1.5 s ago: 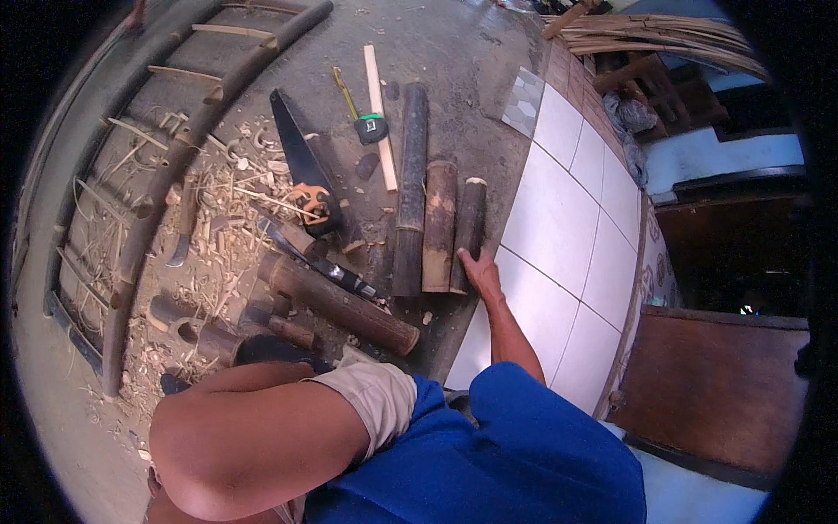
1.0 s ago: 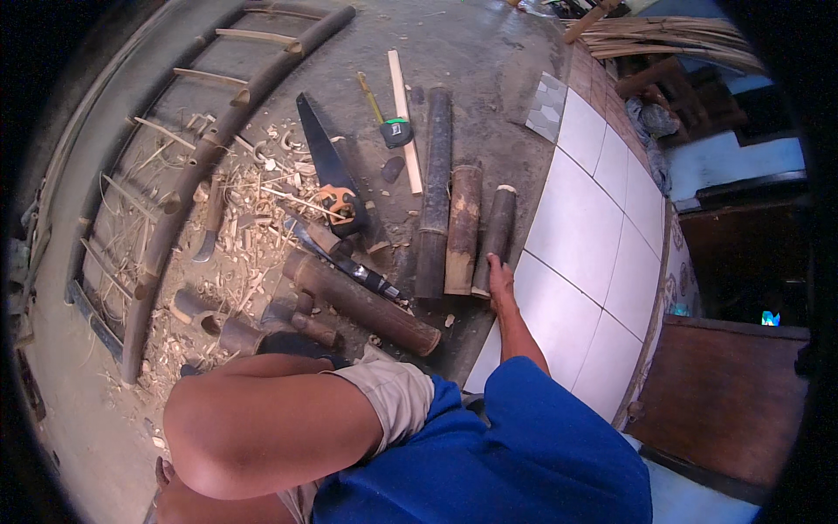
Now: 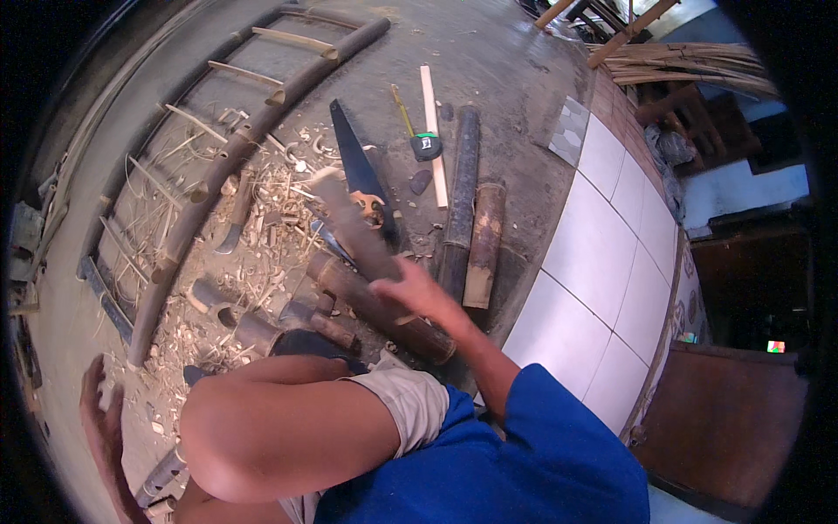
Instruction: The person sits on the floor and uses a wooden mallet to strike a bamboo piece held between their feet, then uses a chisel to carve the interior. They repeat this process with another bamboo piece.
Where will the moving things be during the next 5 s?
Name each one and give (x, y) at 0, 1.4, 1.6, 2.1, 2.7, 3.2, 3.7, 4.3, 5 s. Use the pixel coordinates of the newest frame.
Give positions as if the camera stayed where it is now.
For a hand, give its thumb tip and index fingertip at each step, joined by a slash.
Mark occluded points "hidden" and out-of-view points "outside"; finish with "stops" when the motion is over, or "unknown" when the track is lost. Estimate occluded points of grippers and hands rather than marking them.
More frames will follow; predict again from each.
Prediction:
short dark bamboo tube: (363, 242) (230, 337) (221, 343) (211, 339) (200, 362) (200, 330) (212, 322) stops
notched bamboo support block: (236, 318) (236, 318) (236, 318) (229, 320) (223, 321) (202, 320) (178, 313) stops
left hand: (117, 392)/(101, 361) (205, 324)/(237, 322) (196, 327)/(215, 321) (189, 331)/(194, 322) (173, 345)/(178, 350) (216, 310)/(188, 300) (220, 299)/(199, 284) (221, 297)/(205, 284) (221, 291)/(196, 289)
right hand: (376, 286)/(385, 267) (432, 239)/(440, 236) (386, 250)/(396, 223) (262, 354)/(244, 322) (286, 343)/(273, 301) (260, 320)/(243, 289) (362, 260)/(357, 228) (394, 251)/(396, 223) (402, 244)/(398, 214)

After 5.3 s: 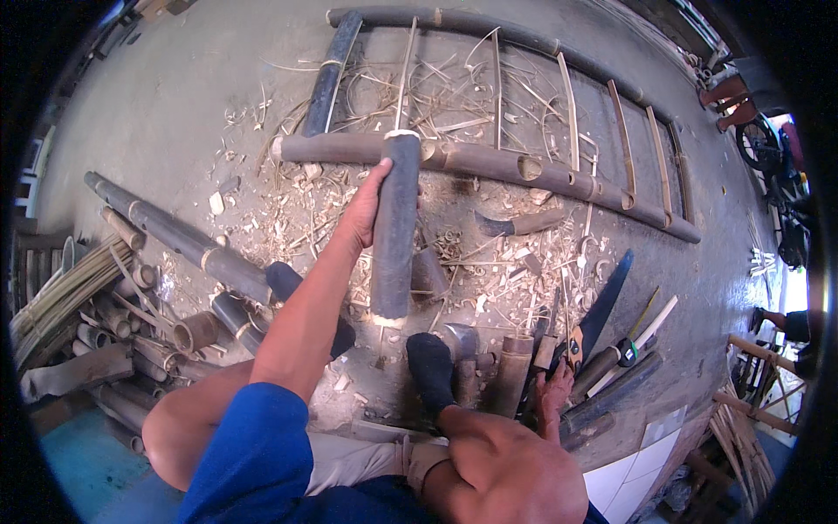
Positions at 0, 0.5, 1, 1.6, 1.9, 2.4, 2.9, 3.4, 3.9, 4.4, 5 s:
short dark bamboo tube: (395, 227) (398, 239) (431, 295) (411, 251) (404, 242) (392, 248) (398, 239) stops
hand saw with orange and black handle: (594, 318) (594, 318) (594, 318) (594, 318) (594, 319) (608, 320) (511, 267) (482, 293) (480, 289) (480, 292) (473, 274)
left hand: (392, 162)/(416, 179) (373, 170)/(416, 187) (441, 234)/(468, 266) (450, 265)/(447, 224) (448, 250)/(442, 217) (446, 245)/(431, 212) (443, 228)/(429, 214) (436, 214)/(430, 223) stops
right hand: (541, 373)/(564, 357) (543, 373)/(563, 357) (515, 293)/(523, 274) (539, 317)/(553, 307) (543, 380)/(563, 358) (576, 367)/(601, 351) (535, 372)/(549, 341) (503, 377)/(518, 344) (494, 367)/(510, 334) (491, 372)/(508, 336) (491, 356)/(506, 321)

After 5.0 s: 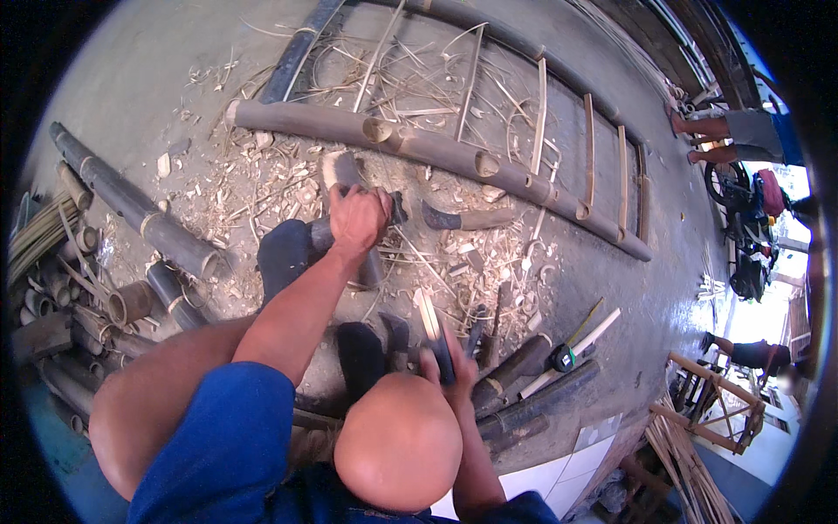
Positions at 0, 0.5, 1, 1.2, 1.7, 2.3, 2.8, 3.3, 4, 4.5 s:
short dark bamboo tube: (340, 225) (340, 226) (340, 226) (339, 226) (339, 226) (344, 223) (337, 207) (336, 228) stops
hand saw with orange and black handle: (414, 265) (414, 263) (415, 262) (404, 234) (403, 210) (459, 248) (459, 244) (456, 242) (423, 267) (413, 275)
left hand: (384, 194)/(375, 205) (383, 195)/(376, 204) (382, 197)/(375, 206) (381, 198)/(374, 206) (380, 195)/(373, 203) (306, 219)/(315, 233) (380, 205)/(370, 164) (398, 234)/(387, 198) (388, 210)/(376, 201) (379, 201)/(374, 208)
right hand: (425, 351)/(443, 317) (423, 345)/(442, 312) (424, 348)/(441, 316) (414, 321)/(431, 289) (419, 296)/(437, 268) (466, 330)/(480, 307) (463, 326)/(476, 303) (469, 327)/(481, 305) (438, 363)/(455, 333) (423, 358)/(441, 329)

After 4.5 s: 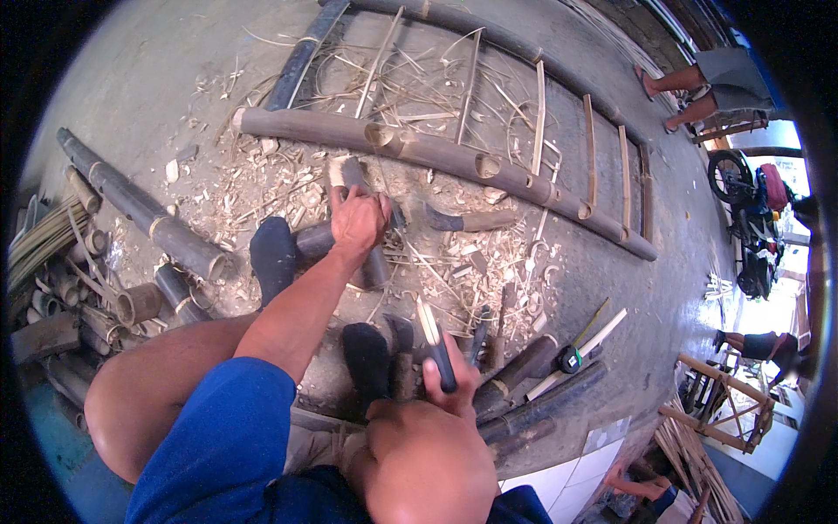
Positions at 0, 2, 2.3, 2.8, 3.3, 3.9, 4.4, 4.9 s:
short dark bamboo tube: (337, 232) (337, 238) (337, 234) (336, 234) (339, 234) (347, 256) stops
hand saw with orange and black handle: (414, 272) (413, 272) (416, 277) (416, 279) (410, 265) (535, 252) (521, 281) (516, 280)
left hand: (382, 204)/(378, 212) (383, 209)/(377, 218) (381, 206)/(377, 214) (382, 201)/(373, 211) (383, 202)/(376, 209) (395, 233)/(386, 237) (342, 273)/(339, 234) (340, 267)/(343, 230)
right hand: (427, 357)/(444, 328) (421, 357)/(437, 325) (427, 367)/(446, 336) (428, 370)/(446, 340) (425, 358)/(447, 323) (524, 332)/(539, 318) (464, 340)/(489, 323) (443, 445)/(447, 435)

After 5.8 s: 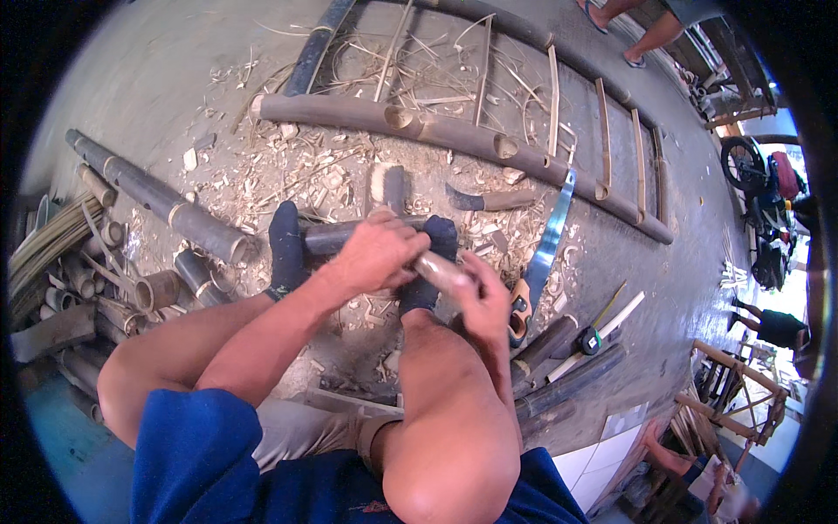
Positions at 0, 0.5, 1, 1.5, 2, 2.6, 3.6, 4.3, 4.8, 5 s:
wide chisel with wooden handle: (435, 267) (365, 175) (369, 183) (382, 189) (435, 204) (445, 204) (440, 209) (421, 221) (422, 202) (418, 211)
thick brown bamboo mallet: (470, 340) (470, 340) (474, 330) (530, 302) (499, 215) (614, 267) (569, 245) (581, 235) (578, 226) (575, 222)
left hand: (405, 274)/(423, 242) (388, 185)/(379, 183) (393, 196)/(381, 179) (411, 202)/(401, 183) (445, 224)/(431, 207) (446, 221)/(436, 208) (439, 230)/(429, 211) (433, 234)/(413, 222) (435, 223)/(413, 208) (425, 221)/(408, 208)
right hand: (456, 282)/(464, 254) (443, 395)/(473, 376) (461, 388)/(477, 376) (498, 373)/(520, 349) (492, 309)/(533, 255) (583, 292)/(617, 275) (542, 292)/(582, 266) (547, 278)/(576, 260) (540, 277)/(579, 254) (535, 281)/(576, 254)

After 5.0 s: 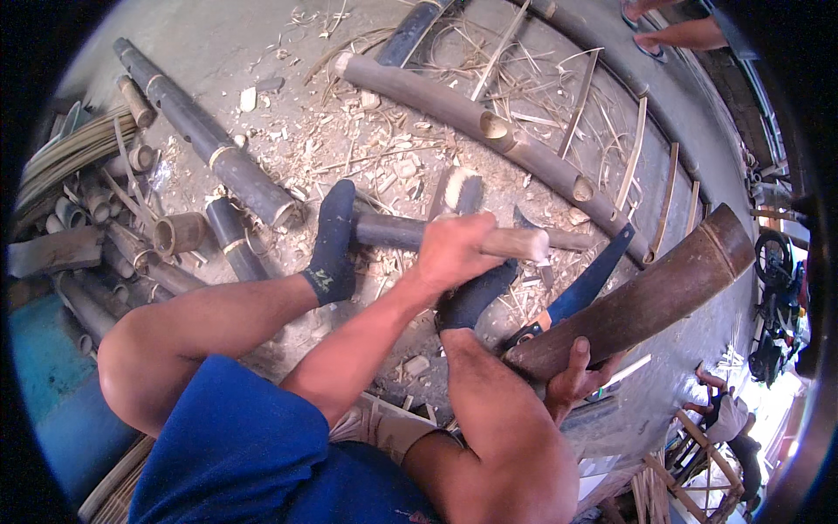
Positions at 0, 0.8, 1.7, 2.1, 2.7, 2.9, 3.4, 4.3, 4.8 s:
wide chisel with wooden handle: (501, 242) (374, 189) (456, 226) (456, 227) (423, 176) (430, 177) (425, 178) (492, 185) (491, 189)
thick brown bamboo mallet: (638, 303) (618, 282) (522, 235) (576, 241) (606, 268) (599, 268) (591, 271) (699, 247) (556, 235)
left hand: (496, 247)/(483, 228) (408, 195)/(394, 192) (457, 239)/(440, 221) (456, 241)/(443, 220) (455, 190)/(439, 193) (462, 188)/(445, 187) (457, 188)/(440, 191) (497, 213)/(487, 195) (495, 218)/(482, 199)
right hand: (582, 340)/(621, 322) (561, 337)/(601, 311) (505, 320)/(547, 272) (534, 315)/(581, 279) (557, 323)/(590, 297) (552, 323)/(585, 299) (542, 327)/(581, 299) (686, 253)/(701, 233) (571, 274)/(604, 231)

